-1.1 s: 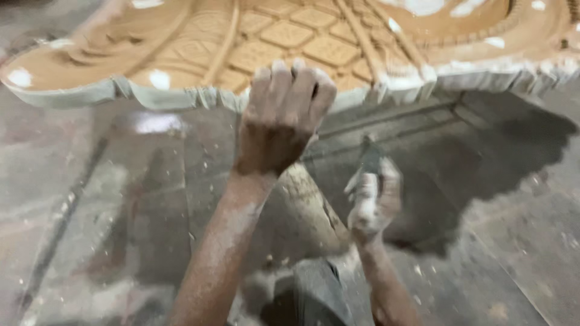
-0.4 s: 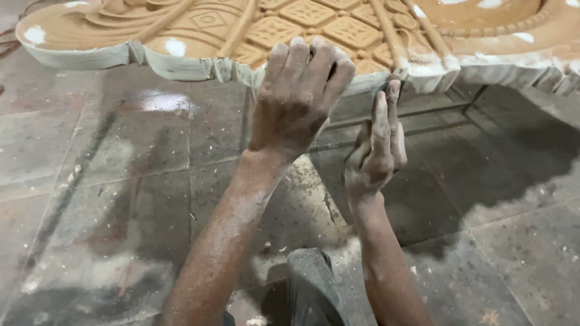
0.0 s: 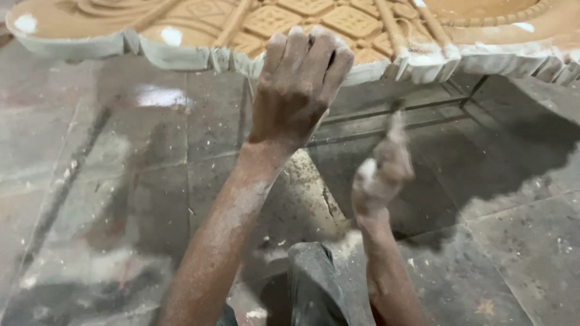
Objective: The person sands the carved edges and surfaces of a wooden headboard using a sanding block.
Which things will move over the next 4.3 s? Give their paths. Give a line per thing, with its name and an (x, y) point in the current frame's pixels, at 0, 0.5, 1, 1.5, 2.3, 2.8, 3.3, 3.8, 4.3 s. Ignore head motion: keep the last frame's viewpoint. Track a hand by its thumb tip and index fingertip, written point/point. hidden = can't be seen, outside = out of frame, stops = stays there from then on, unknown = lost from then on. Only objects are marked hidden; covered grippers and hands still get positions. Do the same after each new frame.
dark gray sanding block: (395, 122) (404, 114) (388, 105) (370, 134) (395, 94) (390, 105) (386, 132) (397, 140) (422, 69)
left hand: (322, 53)/(335, 48) (331, 55)/(342, 50) (332, 61)/(345, 52) (324, 66)/(340, 60) (322, 69)/(339, 58) (325, 68)/(336, 59) (320, 66)/(334, 56) (316, 70)/(334, 57) (243, 54)/(255, 41)
right hand: (386, 133)/(397, 99) (391, 116)/(420, 94) (375, 116)/(393, 100) (362, 154)/(365, 142) (387, 103)/(407, 79) (385, 118)/(412, 90) (382, 130)/(406, 110) (387, 158)/(414, 133) (392, 118)/(417, 91)

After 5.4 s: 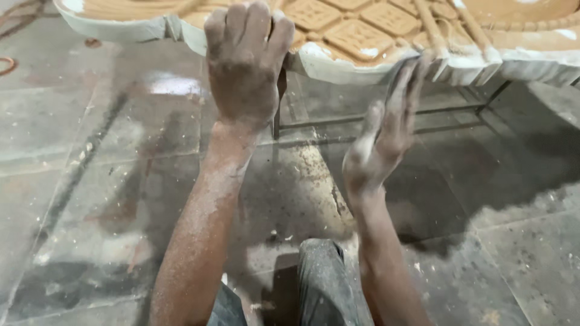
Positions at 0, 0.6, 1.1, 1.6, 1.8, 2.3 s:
dark gray sanding block: (397, 80) (378, 53) (390, 77) (387, 92) (351, 77) (442, 93)
left hand: (269, 27)/(276, 22) (270, 28)/(272, 24) (267, 34)/(268, 32) (274, 28)/(277, 28) (277, 30)/(280, 26) (278, 30)/(290, 18)
right hand: (380, 106)/(396, 73) (375, 93)/(388, 59) (397, 88)/(411, 66) (385, 92)/(375, 81) (359, 87)/(350, 68) (435, 103)/(435, 80)

